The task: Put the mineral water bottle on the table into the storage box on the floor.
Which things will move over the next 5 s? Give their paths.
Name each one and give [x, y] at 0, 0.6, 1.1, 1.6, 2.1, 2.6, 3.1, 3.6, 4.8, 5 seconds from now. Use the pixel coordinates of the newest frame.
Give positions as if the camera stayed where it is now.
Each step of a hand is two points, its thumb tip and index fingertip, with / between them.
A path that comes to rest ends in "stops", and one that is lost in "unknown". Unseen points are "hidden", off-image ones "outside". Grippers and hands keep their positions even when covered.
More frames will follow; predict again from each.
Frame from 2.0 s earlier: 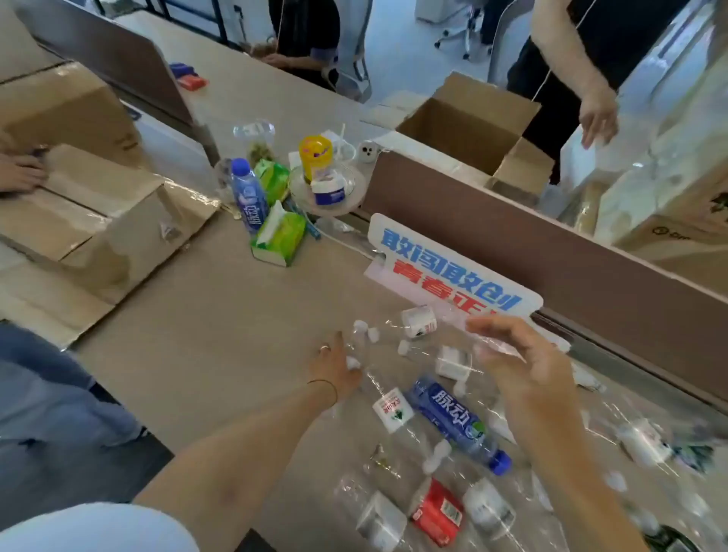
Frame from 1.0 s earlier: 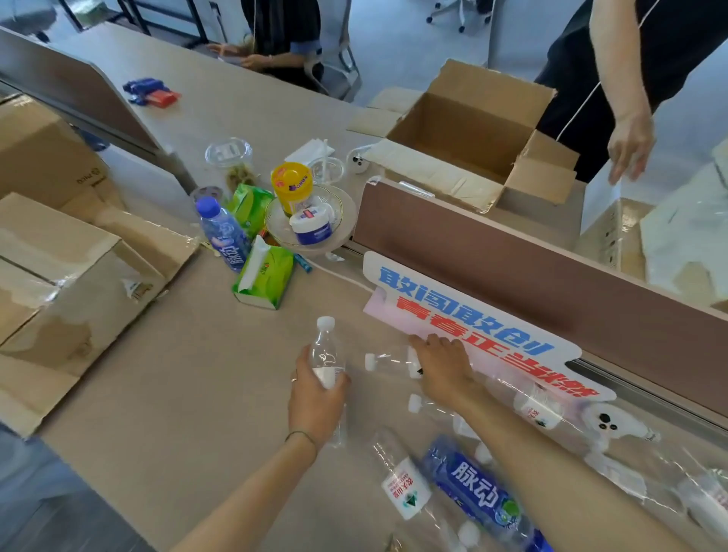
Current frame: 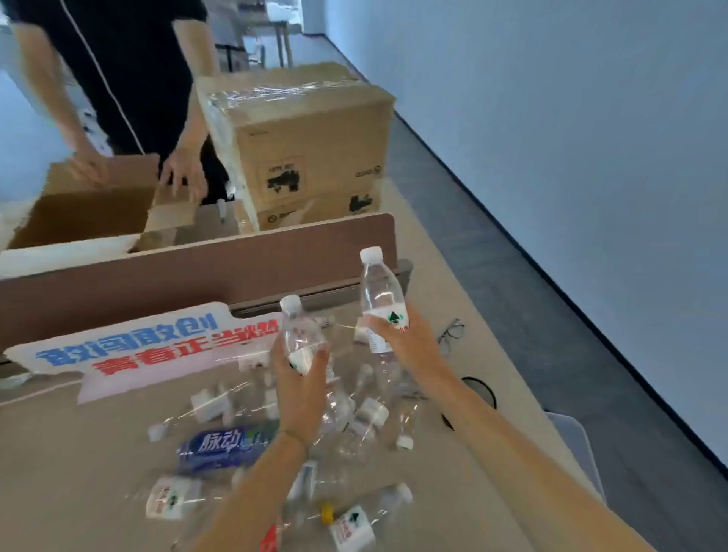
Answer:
clear water bottle with white label: [307, 362] [564, 399] [596, 416] [700, 447] [679, 439] stops
clear water bottle with white label: [386, 319] [620, 429] [627, 491] stops
clear water bottle with green label: [409, 407] [409, 407] [409, 407] [409, 407] [409, 407] [409, 407] [409, 407] [415, 394] [441, 316] [452, 308]
clear water bottle with white label: [371, 330] [371, 330] [371, 330] [371, 330] [371, 330] [371, 330] [371, 330] [371, 330] [382, 332] [392, 324]
left hand: [325, 342]/[282, 327] [585, 389]/[550, 366] [611, 408]/[589, 384] [687, 411]/[657, 379] [650, 391]/[643, 371] [544, 346]/[540, 321] [387, 362]/[388, 335] [358, 358]/[358, 335] [377, 349]/[390, 314] [391, 336]/[396, 307]
right hand: [365, 319]/[377, 317] [634, 394]/[628, 404] [698, 448]/[706, 445] outside [725, 430]/[720, 420] [571, 344]/[565, 336] [441, 365]/[425, 349] [431, 384]/[411, 375] [445, 336]/[438, 306] [452, 331]/[451, 300]

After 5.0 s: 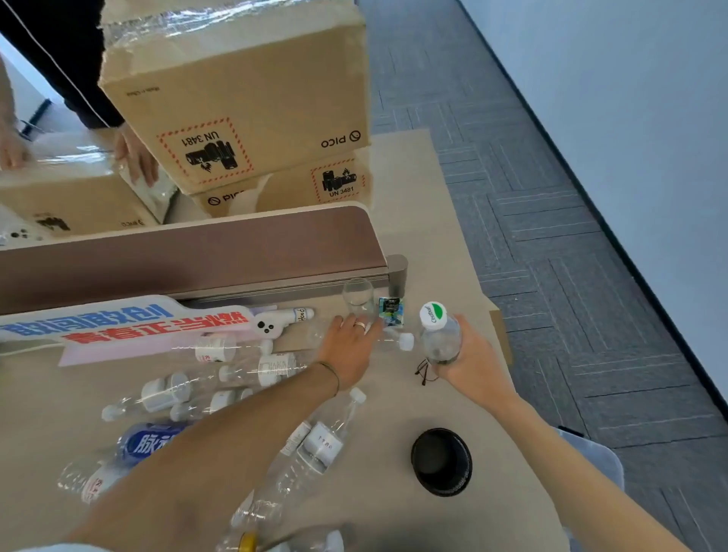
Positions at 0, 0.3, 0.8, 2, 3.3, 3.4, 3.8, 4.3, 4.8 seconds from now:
clear water bottle with green label: [439, 337] [557, 381] outside outside stops
clear water bottle with white label: [366, 335] [426, 338] [577, 487] outside hidden hidden hidden hidden hidden
clear water bottle with white label: [320, 447] [320, 447] [320, 447] [320, 447] [320, 447] [307, 456] [314, 450] [342, 430] [375, 407]
clear water bottle with white label: [295, 439] [295, 439] [295, 439] [295, 439] [295, 439] [295, 439] [295, 439] [301, 423] [324, 407]
left hand: [360, 351]/[377, 314] [446, 354]/[434, 309] [619, 473]/[575, 455] outside/[698, 518] [243, 453]/[252, 422] [234, 455]/[241, 425] [250, 444]/[254, 416] [300, 440]/[292, 398] [330, 440]/[314, 392]
right hand: [432, 367]/[439, 327] [493, 389]/[525, 345] outside outside [330, 458]/[310, 435] [332, 464]/[309, 437] [340, 471]/[323, 431] [348, 468]/[347, 413] [356, 435]/[372, 402]

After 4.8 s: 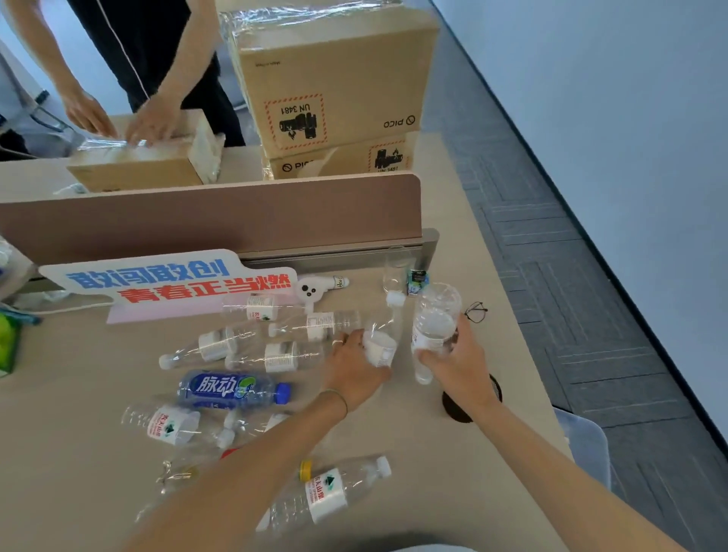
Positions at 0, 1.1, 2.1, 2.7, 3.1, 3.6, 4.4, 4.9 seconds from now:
clear water bottle with white label: [433, 330] [725, 514] [719, 548] hidden hidden hidden hidden hidden
clear water bottle with white label: [381, 344] [642, 453] [710, 497] hidden hidden hidden hidden hidden
clear water bottle with white and red label: [325, 494] [325, 494] [325, 494] [325, 494] [325, 494] [340, 493] [214, 480] [189, 472]
left hand: [388, 369]/[369, 334] [669, 477]/[636, 454] [669, 458]/[674, 433] [498, 379]/[505, 359] [345, 426]/[348, 402] [337, 514]/[329, 473] [230, 485]/[195, 482] [197, 471]/[164, 466]
right hand: [418, 353]/[433, 324] outside outside [528, 381]/[523, 364] [395, 394]/[391, 381] [372, 422]/[360, 414] [282, 426]/[282, 409] [272, 447]/[273, 409]

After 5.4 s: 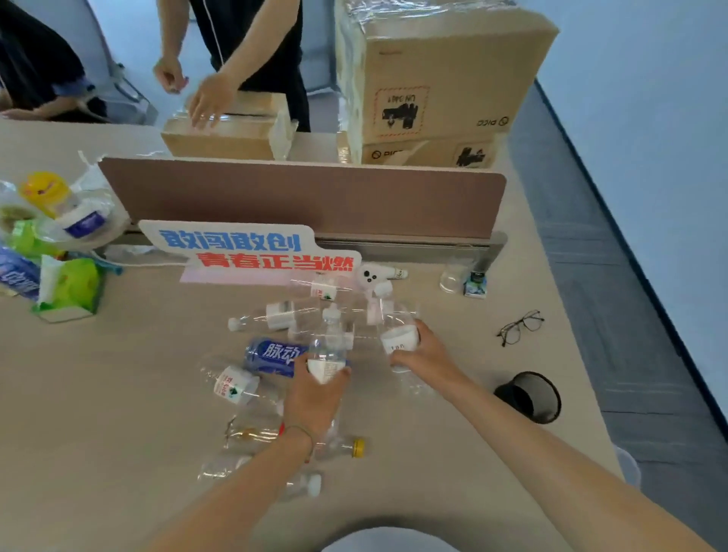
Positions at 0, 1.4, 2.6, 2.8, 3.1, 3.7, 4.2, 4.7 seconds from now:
clear water bottle with white and red label: [326, 366] [696, 488] hidden hidden hidden hidden hidden hidden
clear water bottle with white label: [399, 339] outside hidden hidden hidden hidden hidden hidden
clear water bottle with white and red label: [256, 473] [256, 473] [256, 473] [256, 473] [256, 473] [256, 473] [253, 493] [183, 505]
left hand: [348, 368]/[325, 362] outside/[716, 471] [695, 446]/[686, 415] [615, 413]/[602, 380] [491, 393]/[477, 361] [289, 474]/[285, 438] [243, 514]/[256, 467] [215, 500]/[183, 490]
right hand: [391, 362]/[395, 334] outside outside/[719, 433] [645, 412]/[635, 389] [519, 378]/[506, 360] [359, 417]/[343, 406] [332, 414]/[314, 405] [282, 441]/[275, 415]

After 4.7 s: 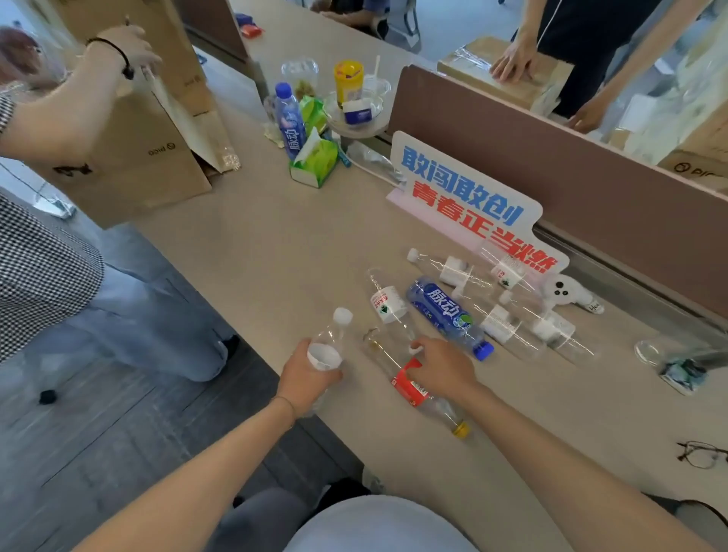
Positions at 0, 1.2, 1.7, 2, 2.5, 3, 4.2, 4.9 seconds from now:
red-label bottle with yellow cap: [413, 382] [576, 399] outside outside hidden hidden hidden hidden
clear water bottle with white and red label: [324, 357] [455, 365] outside outside outside outside hidden hidden
left hand: [344, 372]/[326, 348] [473, 372]/[462, 350] outside outside outside outside outside [412, 342]/[428, 322]
right hand: [411, 369]/[412, 346] [524, 389]/[548, 358] outside outside outside outside outside [526, 382]/[520, 359]

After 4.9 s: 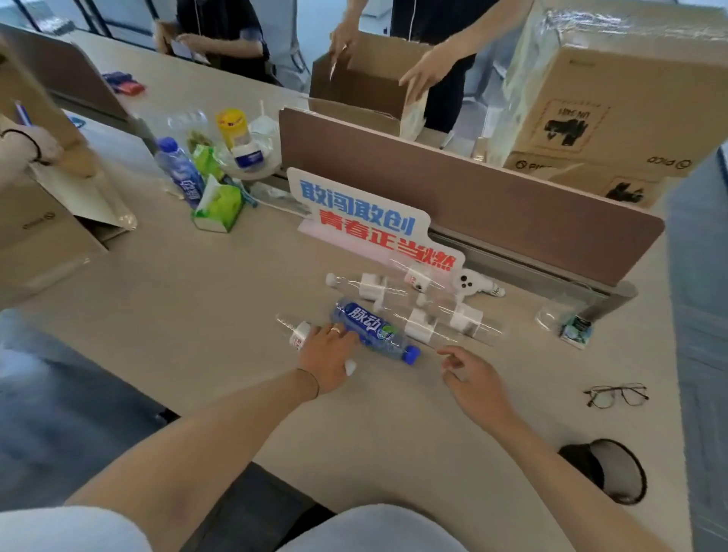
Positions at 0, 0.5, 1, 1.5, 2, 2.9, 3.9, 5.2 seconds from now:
clear water bottle with white and red label: [307, 338] [296, 355] [278, 341] [284, 355] [396, 352] outside outside hidden
blue Mizone drink bottle: [372, 329] [372, 329] [371, 329] [364, 344] [448, 348] outside outside outside
left hand: [340, 364]/[352, 341] [295, 373]/[309, 343] [292, 348]/[283, 337] [299, 362]/[288, 346] [415, 360]/[402, 345] outside outside [642, 451]/[658, 419]
right hand: [444, 374]/[436, 354] [401, 346]/[393, 330] [361, 338]/[366, 309] [355, 358]/[363, 320] [449, 347]/[466, 320] outside outside [693, 474]/[691, 439]

